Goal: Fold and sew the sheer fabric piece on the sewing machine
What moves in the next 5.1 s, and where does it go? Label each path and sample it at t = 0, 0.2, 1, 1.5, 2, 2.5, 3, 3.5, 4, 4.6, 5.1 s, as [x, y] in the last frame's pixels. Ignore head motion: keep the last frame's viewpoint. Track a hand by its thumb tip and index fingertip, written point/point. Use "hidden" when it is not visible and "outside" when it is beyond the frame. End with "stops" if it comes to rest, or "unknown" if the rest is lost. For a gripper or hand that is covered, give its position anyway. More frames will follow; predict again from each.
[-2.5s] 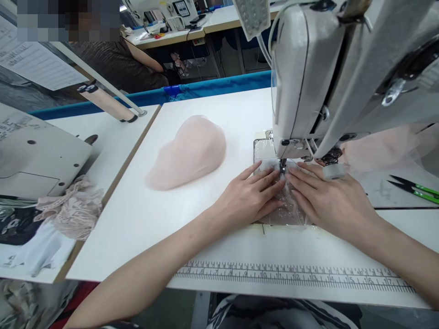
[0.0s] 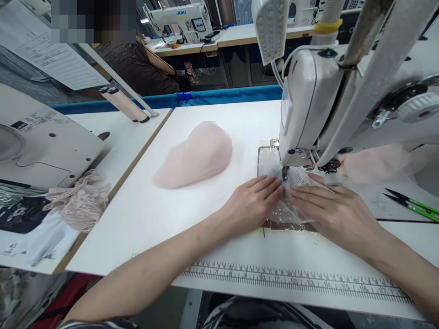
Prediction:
sheer pale pink fabric piece: [287, 195] [288, 196] [284, 183] [283, 181] [277, 171] [273, 162] [282, 226] [294, 230] [297, 261] [292, 269] [287, 258]
left hand: [276, 201]/[285, 188] [278, 203]/[287, 191] [276, 199]/[283, 187] [283, 213]/[282, 196] [284, 203]/[281, 181] [281, 192]/[276, 171] [288, 225]/[281, 209] [280, 200]/[276, 204] [291, 222]/[283, 209] [290, 222]/[288, 224] [281, 211]/[286, 204]
right hand: [309, 201]/[293, 200] [308, 200]/[292, 196] [304, 199]/[290, 193] [305, 202]/[289, 195] [308, 193]/[290, 185] [308, 191]/[295, 183] [298, 221]/[288, 231] [298, 204]/[294, 190] [286, 212]/[294, 222] [292, 215]/[291, 219] [295, 214]/[288, 207]

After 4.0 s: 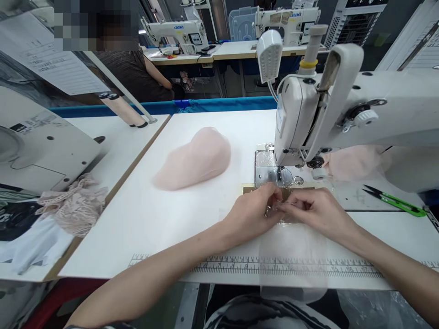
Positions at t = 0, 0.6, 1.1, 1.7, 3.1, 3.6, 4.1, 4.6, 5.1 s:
sheer pale pink fabric piece: [292, 247] [289, 253] [284, 245] [285, 246] [298, 221] [296, 213] [295, 209] [290, 205] [288, 194]
left hand: [286, 213]/[279, 203] [285, 213]/[284, 216] [277, 204]/[281, 198] [281, 205]/[277, 207] [282, 204]/[286, 193] [282, 198]/[283, 188] [281, 197]/[284, 187] [280, 194]/[283, 182] [282, 215]/[283, 200]
right hand: [282, 205]/[289, 215] [286, 207]/[286, 212] [289, 206]/[283, 201] [291, 207]/[283, 205] [292, 193]/[288, 183] [291, 188]/[288, 177] [290, 191]/[287, 180] [290, 188]/[288, 181] [299, 211]/[297, 212]

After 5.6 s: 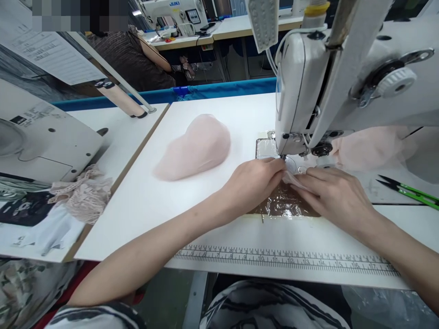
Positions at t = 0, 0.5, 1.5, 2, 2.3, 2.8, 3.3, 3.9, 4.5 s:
sheer pale pink fabric piece: [291, 172] [291, 171] [287, 179] [285, 171] [283, 174] [282, 172] [283, 171] [288, 174] [284, 185]
left hand: [278, 173]/[283, 177] [282, 175]/[285, 183] [277, 199]/[287, 192] [275, 181]/[284, 174] [278, 193]/[283, 183] [277, 190]/[283, 182] [277, 184]/[281, 174] [278, 184]/[280, 170] [270, 178]/[260, 175]
right hand: [297, 188]/[294, 182] [298, 176]/[294, 172] [301, 190]/[291, 195] [297, 175]/[289, 175] [291, 189]/[287, 179] [292, 187]/[288, 177] [292, 180]/[288, 172] [289, 183]/[290, 163] [328, 175]/[304, 179]

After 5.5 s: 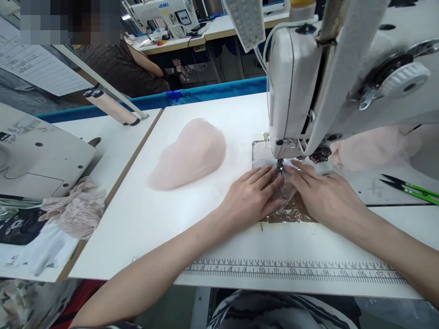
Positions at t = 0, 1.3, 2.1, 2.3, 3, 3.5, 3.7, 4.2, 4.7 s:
sheer pale pink fabric piece: [283, 185] [279, 182] [278, 177] [278, 177] [283, 183] [281, 181] [281, 181] [275, 176] [276, 174]
left hand: [286, 202]/[283, 178] [278, 206]/[278, 201] [280, 176]/[279, 176] [281, 176]/[280, 175] [278, 199]/[286, 187] [276, 204]/[285, 189] [275, 203]/[285, 189] [274, 201]/[287, 189] [278, 205]/[284, 192]
right hand: [309, 187]/[289, 172] [293, 194]/[284, 194] [293, 172]/[291, 173] [292, 172]/[291, 174] [299, 196]/[290, 202] [296, 197]/[286, 199] [298, 196]/[287, 197] [296, 188]/[286, 187] [296, 196]/[285, 189]

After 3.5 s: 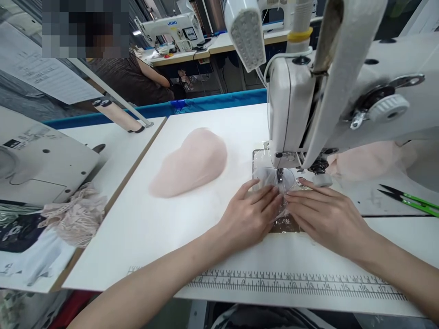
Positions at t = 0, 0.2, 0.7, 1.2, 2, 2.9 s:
sheer pale pink fabric piece: [281, 190] [281, 190] [276, 185] [276, 183] [269, 170] [229, 263]
left hand: [276, 213]/[286, 198] [276, 212]/[285, 198] [274, 211]/[287, 198] [278, 215]/[284, 201] [275, 201]/[279, 185] [211, 262]/[221, 274]
right hand: [296, 206]/[286, 208] [298, 205]/[287, 207] [296, 197]/[286, 196] [296, 205]/[285, 198] [300, 191]/[285, 185] [250, 270]/[246, 262]

